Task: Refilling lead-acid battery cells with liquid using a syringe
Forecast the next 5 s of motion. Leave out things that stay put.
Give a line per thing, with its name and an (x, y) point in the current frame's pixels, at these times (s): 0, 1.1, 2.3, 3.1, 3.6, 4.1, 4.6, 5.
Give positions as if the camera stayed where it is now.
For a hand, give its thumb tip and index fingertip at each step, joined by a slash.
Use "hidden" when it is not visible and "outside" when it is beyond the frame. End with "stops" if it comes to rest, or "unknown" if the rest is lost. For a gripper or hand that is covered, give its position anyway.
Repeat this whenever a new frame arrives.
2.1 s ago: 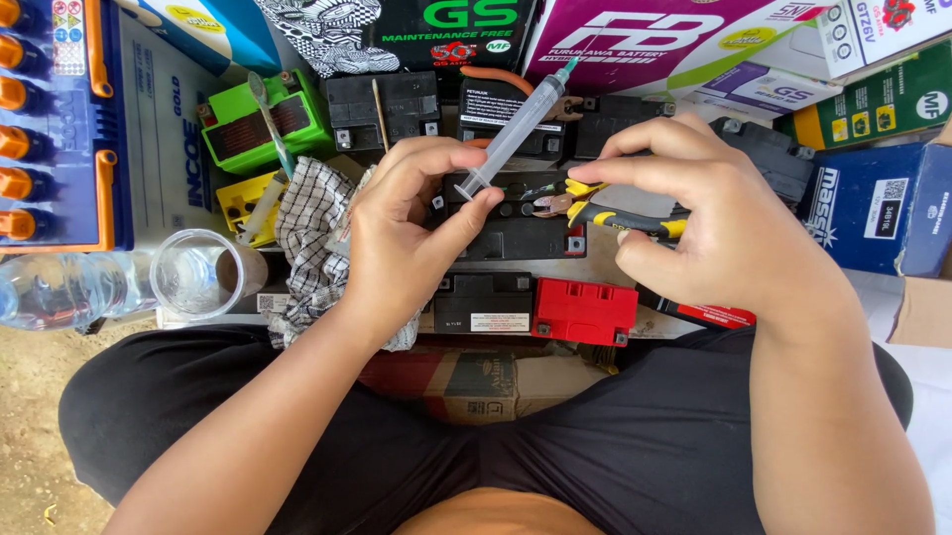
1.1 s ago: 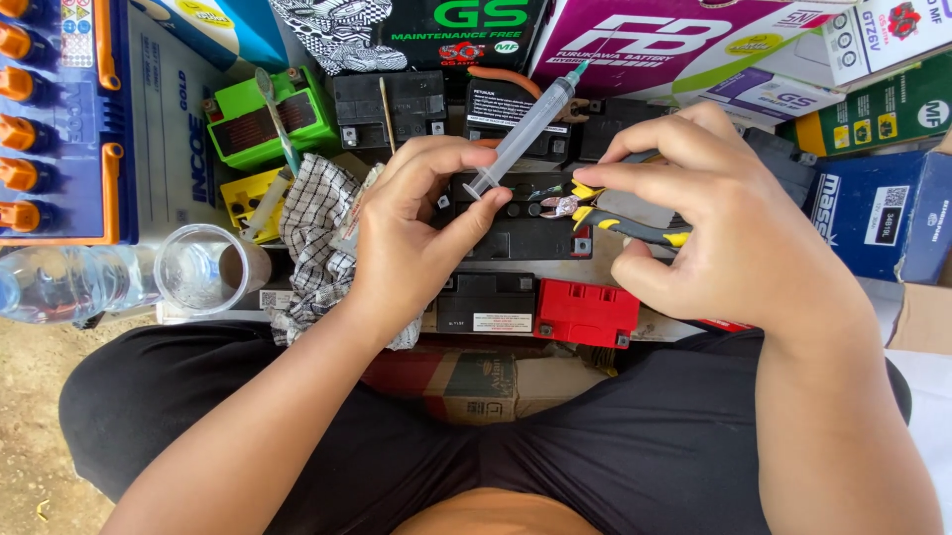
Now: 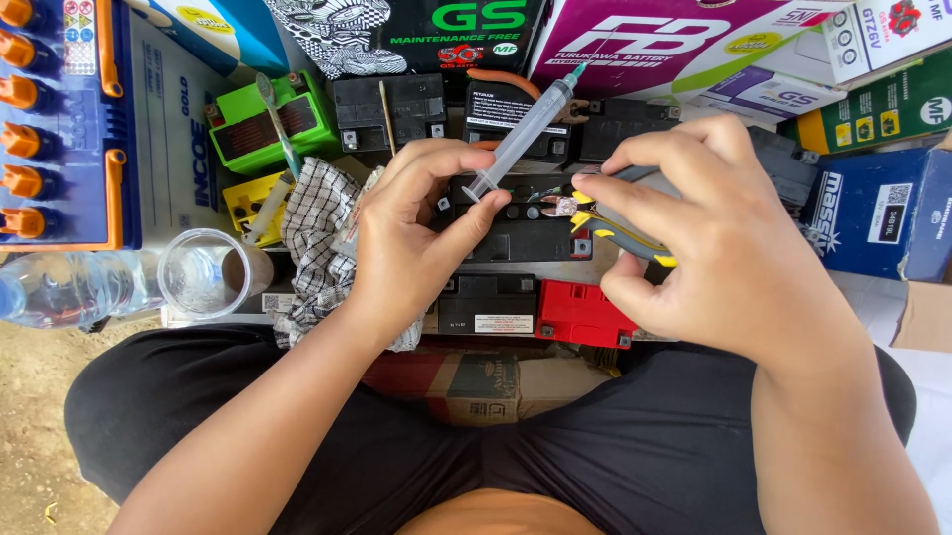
yellow and black pliers: (613, 217) (635, 119) (625, 113) stops
right hand: (629, 251)/(584, 184) (627, 160)/(655, 79) (534, 217)/(552, 209) (534, 206)/(542, 199) (528, 191)/(533, 177) (541, 197)/(529, 179) (527, 193)/(526, 180) (531, 192)/(525, 181)

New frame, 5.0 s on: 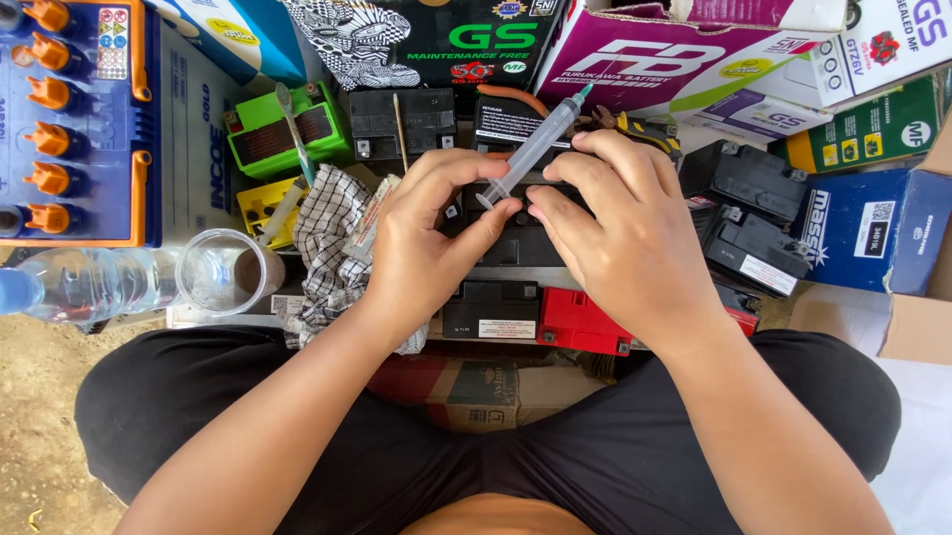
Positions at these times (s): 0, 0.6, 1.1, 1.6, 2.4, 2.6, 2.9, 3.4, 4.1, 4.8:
clear plastic syringe: (534, 149) (533, 148) (534, 147) (553, 190) (655, 129) (633, 133) (602, 132) (581, 156) stops
left hand: (511, 212)/(502, 170) (512, 211)/(501, 171) (511, 209)/(501, 167) (519, 249)/(510, 181) (479, 169)/(480, 109) (482, 169)/(486, 114) (508, 176)/(519, 130) (560, 174)/(583, 137) (567, 189)/(584, 143) (574, 186)/(583, 150)
right hand: (543, 201)/(537, 190) (550, 225)/(539, 177) (567, 231)/(542, 196) (560, 174)/(555, 157) (616, 177)/(639, 111) (602, 179)/(622, 116) (584, 179)/(595, 115) (576, 197)/(601, 147) (600, 137)/(588, 99) (602, 111)/(594, 78)

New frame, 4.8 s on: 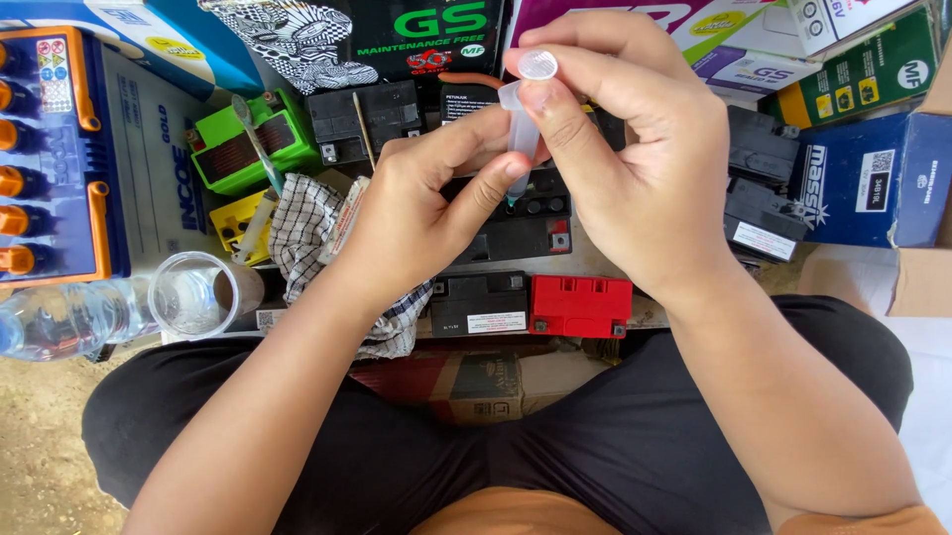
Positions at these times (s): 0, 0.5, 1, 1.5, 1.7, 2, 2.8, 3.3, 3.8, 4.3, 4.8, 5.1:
right hand: (530, 87)/(519, 53) (531, 86)/(527, 50) (534, 86)/(528, 53) (528, 88)/(528, 54) (527, 88)/(527, 54) (535, 85)/(535, 51) (549, 101)/(547, 49) (545, 96)/(546, 62) (548, 97)/(545, 67) (548, 97)/(545, 67) (548, 97)/(546, 64) (548, 94)/(552, 60)

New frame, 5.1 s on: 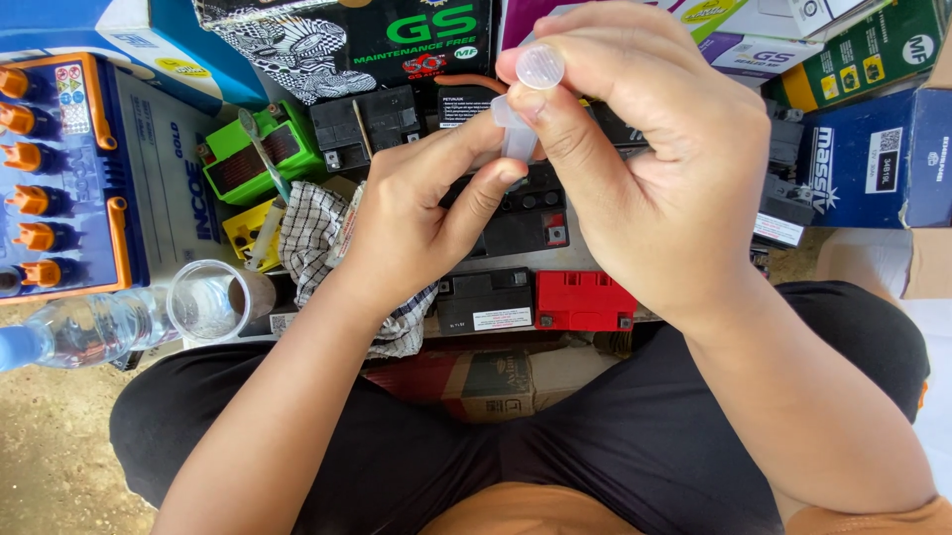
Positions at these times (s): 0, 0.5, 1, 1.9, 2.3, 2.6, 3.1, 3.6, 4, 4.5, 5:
clear plastic syringe: (519, 137) (517, 138) (513, 140) (514, 142) (516, 141) (523, 129) (532, 112) (572, 85) (519, 116) (320, 334) (299, 361)
left hand: (518, 172)/(516, 119) (518, 172)/(516, 126) (514, 176)/(512, 130) (517, 178)/(517, 132) (516, 178)/(514, 135) (519, 174)/(520, 122) (516, 171)/(519, 102) (475, 153)/(486, 102) (366, 283)/(349, 282) (278, 346)/(315, 301) (270, 358)/(300, 324)
right hand: (521, 92)/(520, 58) (523, 89)/(521, 53) (515, 93)/(513, 58) (516, 90)/(510, 58) (520, 90)/(514, 60) (531, 81)/(530, 37) (529, 115)/(543, 16) (612, 88)/(658, 6) (540, 171)/(618, 105) (375, 366)/(385, 326) (340, 402)/(310, 355)

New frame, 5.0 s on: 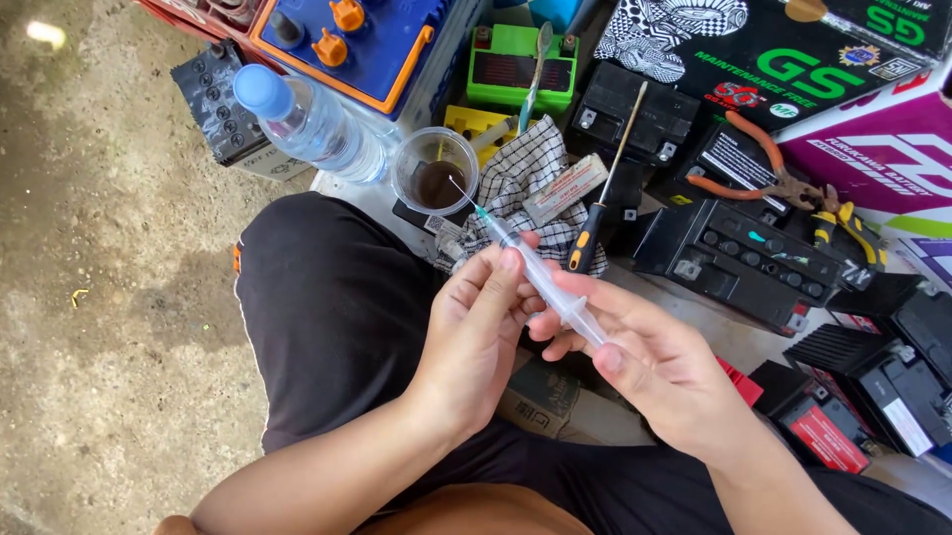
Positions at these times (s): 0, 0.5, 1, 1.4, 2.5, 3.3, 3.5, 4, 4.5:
clear plastic syringe: (541, 281) (536, 278) (532, 273) (530, 269) (531, 261) outside outside outside outside
left hand: (510, 260)/(538, 245) (499, 254)/(531, 245) (498, 253)/(529, 241) (498, 249)/(533, 240) (502, 248)/(531, 235) (659, 380)/(687, 357) (737, 334)/(765, 330) (902, 194)/(920, 187) (873, 272)/(926, 231)
right hand: (598, 349)/(555, 282) (590, 343)/(554, 285) (578, 338)/(548, 284) (577, 336)/(552, 283) (576, 323)/(555, 279) outside outside outside outside

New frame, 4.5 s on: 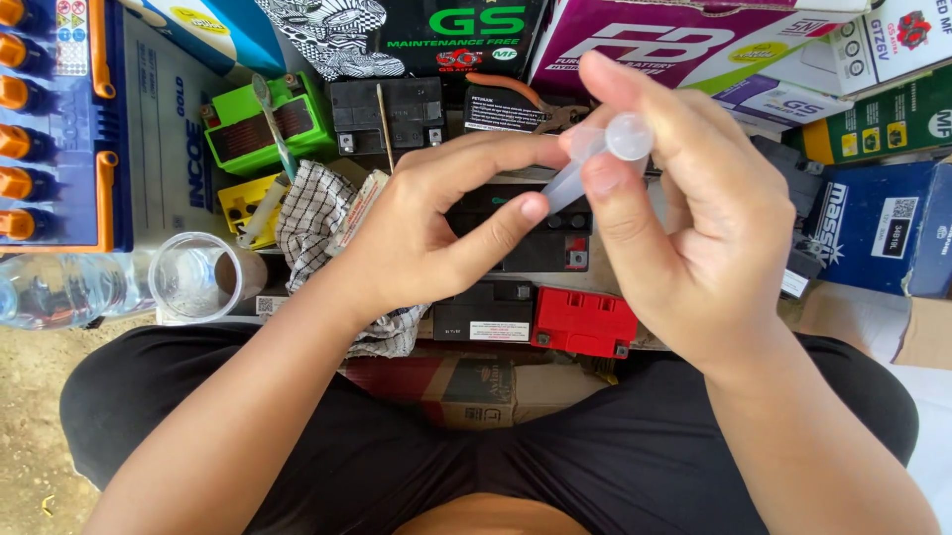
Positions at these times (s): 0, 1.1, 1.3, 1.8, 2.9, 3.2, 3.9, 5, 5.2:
clear plastic syringe: (577, 174) (597, 170) (600, 163) (596, 160) (601, 152) stops
left hand: (537, 210)/(556, 153) (559, 203)/(590, 164) (564, 201)/(596, 158) (570, 207)/(595, 156) stops
right hand: (583, 159)/(596, 69) (612, 150)/(616, 114) (622, 139)/(633, 105) (614, 135)/(618, 102) (621, 114)/(626, 77) (625, 113)/(633, 79) (632, 107)/(633, 72) (643, 97)/(655, 57) (646, 95)/(654, 51)

